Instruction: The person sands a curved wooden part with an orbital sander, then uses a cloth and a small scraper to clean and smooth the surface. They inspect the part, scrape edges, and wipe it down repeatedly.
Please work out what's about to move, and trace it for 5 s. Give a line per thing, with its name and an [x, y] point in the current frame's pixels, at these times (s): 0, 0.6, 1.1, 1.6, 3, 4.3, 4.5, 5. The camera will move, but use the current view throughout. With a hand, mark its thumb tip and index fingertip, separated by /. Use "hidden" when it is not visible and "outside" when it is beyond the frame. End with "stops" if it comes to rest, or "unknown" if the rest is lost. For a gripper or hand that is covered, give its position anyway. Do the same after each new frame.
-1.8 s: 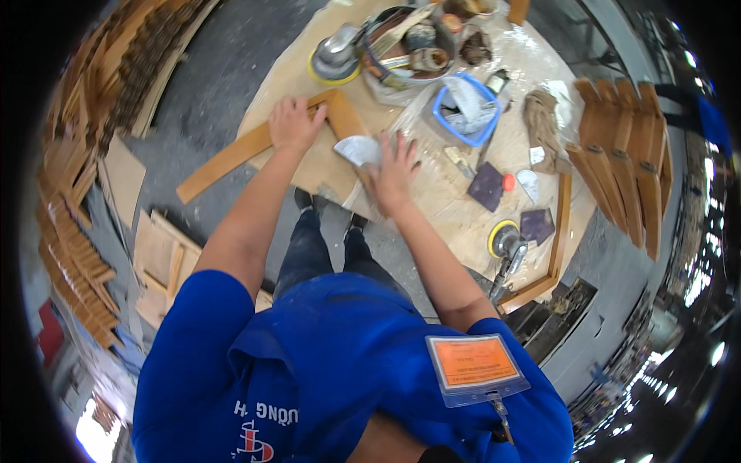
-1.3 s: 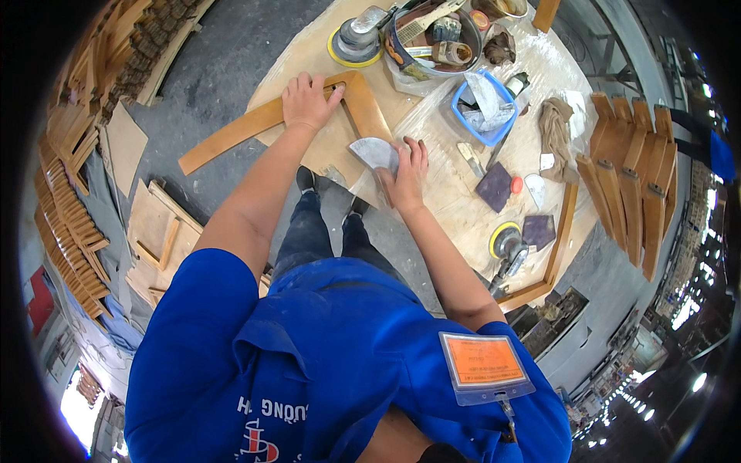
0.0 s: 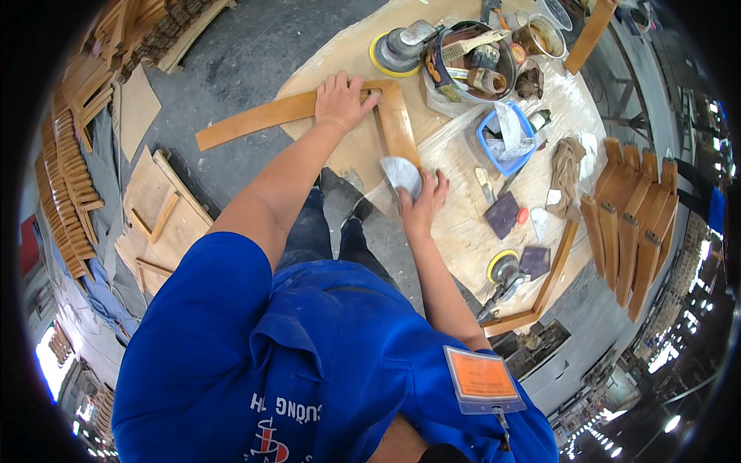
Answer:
L-shaped wooden part: [387, 93] [386, 91] [387, 92] [383, 93] [367, 99] [382, 93] stops
half-round sandpaper piece: [402, 175] [405, 137] [413, 199] [405, 170] [546, 190] stops
small dark stained rag: [529, 83] [529, 83] [529, 83] [529, 83] [522, 83] [435, 178] [403, 151] [407, 211]
left hand: [375, 96]/[358, 83] [376, 94]/[358, 82] [375, 95]/[358, 82] [372, 96]/[355, 83] [341, 71]/[330, 56] [351, 65]/[338, 51] [353, 61]/[338, 48] [356, 61]/[342, 49]
right hand: [398, 190]/[422, 170] [410, 147]/[421, 135] [407, 230]/[404, 206] [396, 205]/[397, 180] [529, 83]/[535, 89] [441, 186]/[435, 170] [413, 168]/[403, 155] [418, 217]/[406, 208]

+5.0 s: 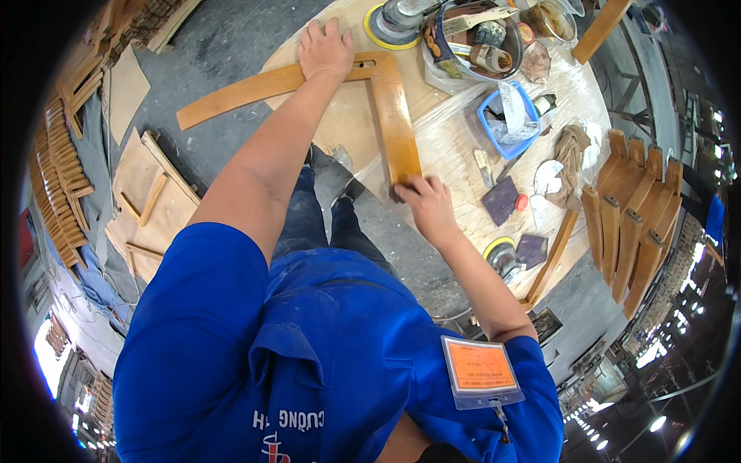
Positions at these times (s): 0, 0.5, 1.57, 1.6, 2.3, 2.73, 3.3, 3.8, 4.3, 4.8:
L-shaped wooden part: [381, 64] [379, 64] [380, 71] [380, 66] [373, 67] [372, 71] [362, 73] [367, 74] stops
small dark stained rag: [399, 192] [396, 189] [400, 237] [400, 228] [390, 183] [496, 149] [535, 67] stops
tan cloth: [570, 160] [570, 160] [570, 160] [570, 160] [570, 160] [570, 160] [570, 160] [566, 148] [582, 158] [594, 178]
left hand: [349, 33]/[334, 21] [349, 33]/[333, 22] [348, 40]/[333, 26] [348, 39]/[333, 25] [343, 36]/[329, 22] [340, 42]/[327, 24] [334, 44]/[322, 27] [339, 46]/[326, 28] stops
right hand: [411, 200]/[399, 189] [402, 195]/[393, 181] [408, 241]/[398, 231] [408, 233]/[398, 222] [394, 191]/[387, 186] [486, 162]/[490, 147] [533, 66]/[548, 72] [564, 149]/[574, 153] [591, 167]/[590, 168] [605, 179]/[608, 179]

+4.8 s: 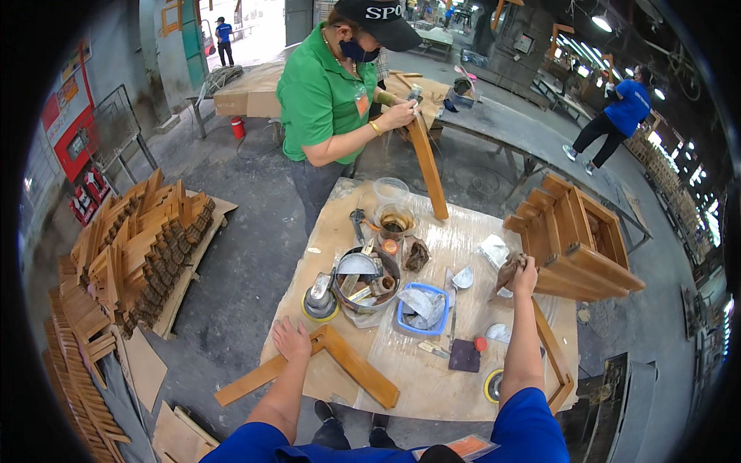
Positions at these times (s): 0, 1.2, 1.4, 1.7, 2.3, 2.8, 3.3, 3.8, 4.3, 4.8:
L-shaped wooden part: [325, 336] [333, 334] [334, 334] [327, 331] [282, 342] [162, 396] [150, 460] outside outside outside
tan cloth: [509, 274] [358, 353] [411, 375] [416, 380] [418, 382] [402, 366] [402, 366] hidden hidden hidden
left hand: [301, 326]/[284, 318] [305, 322]/[291, 315] [304, 324]/[294, 319] [316, 343]/[303, 330] [279, 378]/[259, 361] [201, 427]/[195, 420] outside outside outside outside
right hand: [520, 262]/[523, 259] [365, 350]/[354, 346] [395, 381]/[384, 377] [409, 373]/[410, 368] [409, 361]/[407, 346] [332, 393]/[323, 378] outside/[253, 447] outside/[228, 451] [210, 448]/[215, 439] outside/[219, 458]

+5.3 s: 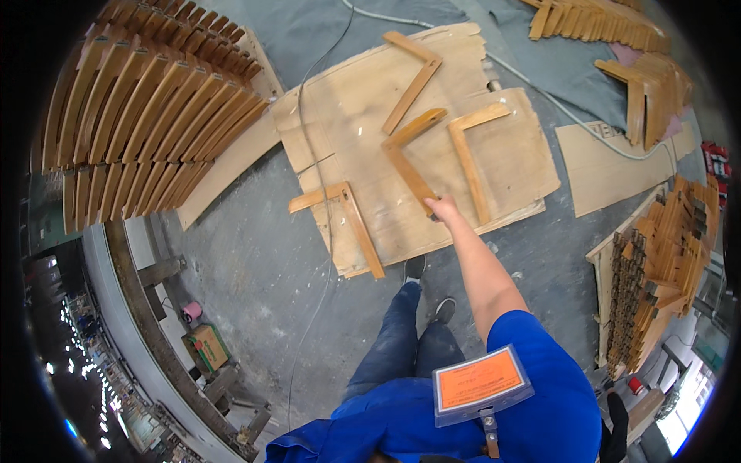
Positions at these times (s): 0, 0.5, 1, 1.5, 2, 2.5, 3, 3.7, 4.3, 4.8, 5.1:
left hand: [352, 385]/[343, 382] [341, 384]/[332, 381] [313, 372]/[304, 367] [387, 348]/[382, 322] [380, 339]/[373, 318] [380, 340]/[375, 322] [371, 359]/[381, 349] [318, 349]/[320, 340] [287, 327]/[290, 315] [300, 322]/[302, 311] [324, 378]/[328, 370]
right hand: [422, 201]/[429, 204] [429, 238]/[443, 233] [454, 265]/[471, 255] [422, 271]/[438, 266] [436, 236]/[434, 238] [447, 265]/[459, 264] [388, 365]/[397, 354] [356, 360]/[366, 351] [326, 364]/[336, 356] [334, 394]/[342, 388] [342, 418]/[348, 413]

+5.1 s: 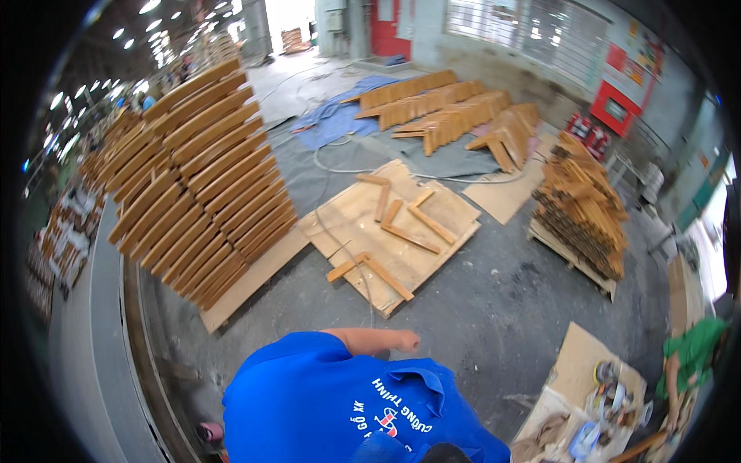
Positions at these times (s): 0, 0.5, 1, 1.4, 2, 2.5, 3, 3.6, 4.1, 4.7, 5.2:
L-shaped wooden part: hidden outside outside outside outside outside hidden [625, 458] [604, 414] [597, 428] [591, 390]
left hand: [413, 352]/[412, 348] [417, 354]/[412, 350] [502, 370]/[498, 365] [506, 375]/[502, 370] [499, 402]/[496, 396] [509, 396]/[506, 390] [632, 371]/[626, 382] [630, 306]/[633, 326] [619, 315]/[615, 329] [625, 317]/[623, 330] [625, 329]/[622, 349]
right hand: [450, 399]/[451, 396] [465, 442]/[466, 443] outside outside outside outside outside outside/[569, 462] [570, 440]/[587, 433] [568, 450]/[587, 440] [583, 450]/[606, 433]

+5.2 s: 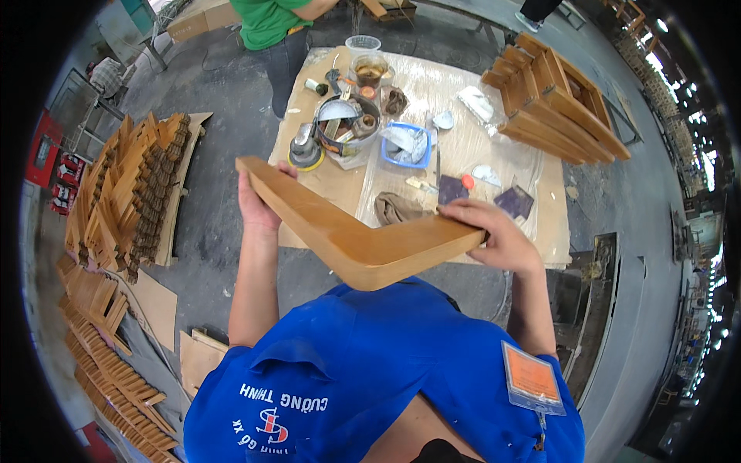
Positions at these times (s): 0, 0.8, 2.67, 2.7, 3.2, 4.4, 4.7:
L-shaped wooden part: [368, 262] [349, 261] [356, 238] [352, 228] [343, 255] [350, 212] [351, 213]
left hand: [242, 169]/[274, 163] [231, 145]/[267, 118] [211, 141]/[255, 105] [212, 139]/[256, 103] [202, 155]/[265, 103] [131, 235]/[168, 180] [128, 239]/[164, 187]
right hand: [471, 247]/[444, 208] [471, 199]/[534, 156] [361, 258]/[363, 198] [357, 267]/[353, 208] [485, 162]/[499, 132] [603, 263]/[575, 204] [604, 265]/[578, 204]

